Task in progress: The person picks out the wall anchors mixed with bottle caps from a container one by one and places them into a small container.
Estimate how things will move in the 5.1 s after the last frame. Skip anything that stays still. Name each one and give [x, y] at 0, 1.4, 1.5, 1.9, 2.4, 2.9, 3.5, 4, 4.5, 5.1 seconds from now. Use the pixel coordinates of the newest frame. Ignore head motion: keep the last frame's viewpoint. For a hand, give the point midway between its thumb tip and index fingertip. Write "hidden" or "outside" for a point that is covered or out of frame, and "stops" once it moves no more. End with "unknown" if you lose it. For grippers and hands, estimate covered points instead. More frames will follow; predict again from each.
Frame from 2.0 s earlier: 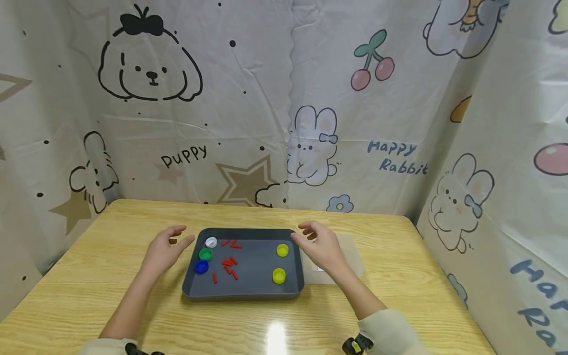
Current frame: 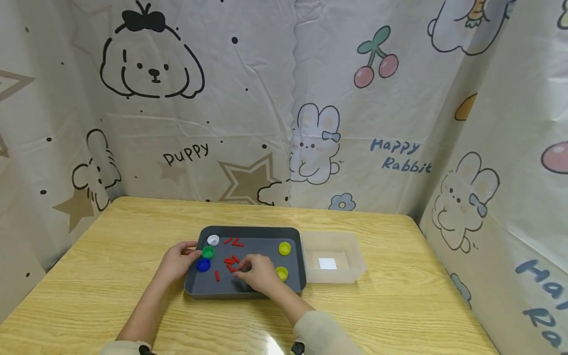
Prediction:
red wall anchor: [236, 273] [241, 267] [243, 264] [248, 262] [259, 255] [275, 246] [298, 241] [312, 244] stops
right hand: [238, 271] [245, 267] [246, 266] [251, 264] [263, 256] [279, 249] [300, 243] [314, 246] stops

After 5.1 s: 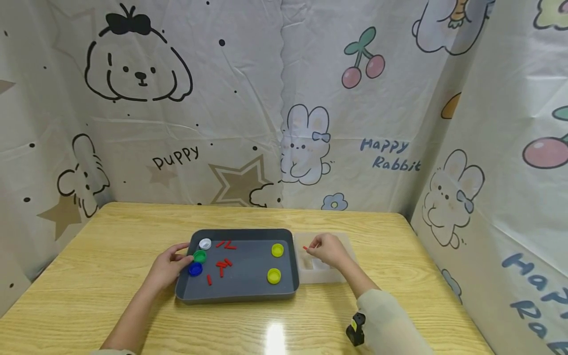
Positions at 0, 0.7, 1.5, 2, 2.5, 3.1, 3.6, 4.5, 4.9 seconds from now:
red wall anchor: [306, 248] [312, 265] stops
right hand: [308, 249] [310, 242] [294, 235] [279, 237] [261, 243] [244, 255] [233, 263] [222, 271] [222, 272]

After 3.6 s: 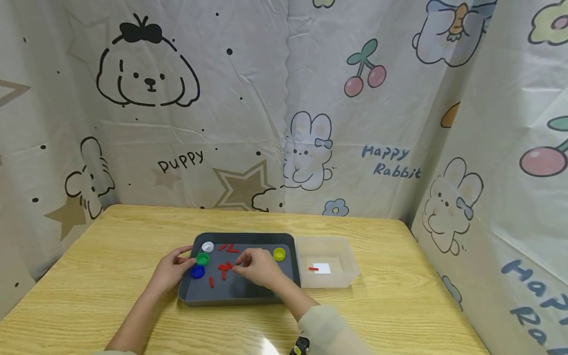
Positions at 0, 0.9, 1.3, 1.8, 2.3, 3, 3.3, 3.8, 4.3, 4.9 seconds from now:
red wall anchor: [224, 275] [224, 275] [222, 275] [220, 276] [227, 271] [234, 270] [237, 270] [244, 268] [255, 265] [269, 262]
right hand: [236, 265] [224, 274] [225, 274] [228, 274] [232, 270] [239, 270] [242, 270] [251, 267] [260, 264] [274, 261]

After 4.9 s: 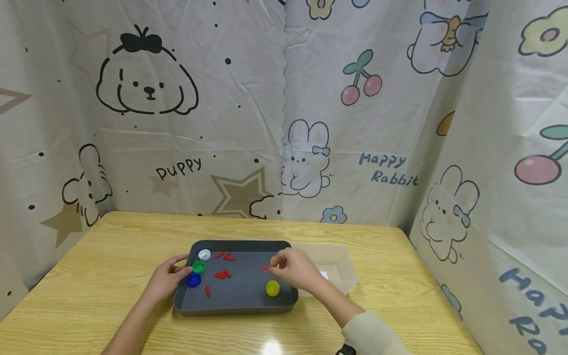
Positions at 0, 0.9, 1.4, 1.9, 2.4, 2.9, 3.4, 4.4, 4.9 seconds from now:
red wall anchor: [265, 269] [292, 264] [304, 261] [311, 262] [311, 262] [308, 267] stops
right hand: [271, 268] [295, 264] [307, 263] [315, 263] [315, 263] [314, 262] [307, 258] [268, 259] [251, 264]

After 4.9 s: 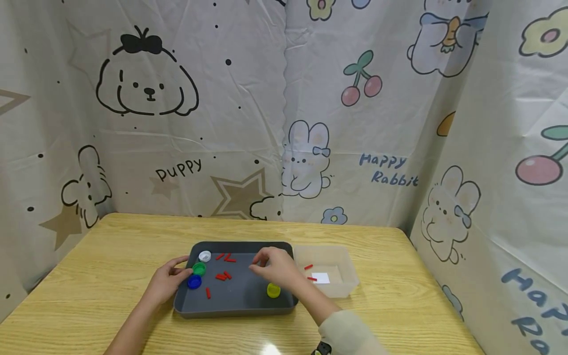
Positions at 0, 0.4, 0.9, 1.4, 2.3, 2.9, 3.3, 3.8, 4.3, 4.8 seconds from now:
red wall anchor: [209, 293] [209, 293] [209, 293] [209, 293] [209, 293] [209, 293] [209, 293] [207, 293] [212, 289] [226, 281]
right hand: [252, 265] [243, 271] [230, 278] [223, 282] [217, 287] [219, 287] [215, 286] [210, 290] [216, 287] [230, 279]

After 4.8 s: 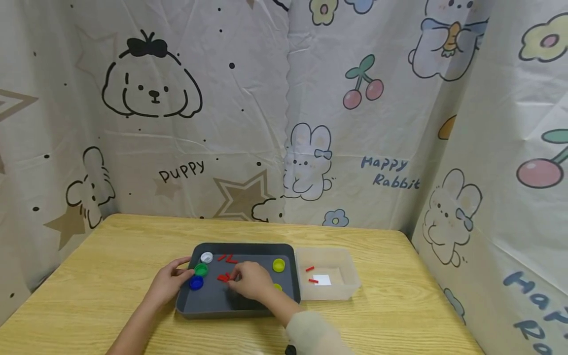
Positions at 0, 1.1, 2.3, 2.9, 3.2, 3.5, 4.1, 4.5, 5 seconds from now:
red wall anchor: [228, 282] [245, 278] [271, 268] [287, 262] [295, 261] [302, 260] [316, 262] stops
right hand: [232, 280] [249, 276] [273, 267] [288, 262] [296, 261] [304, 260] [318, 263] stops

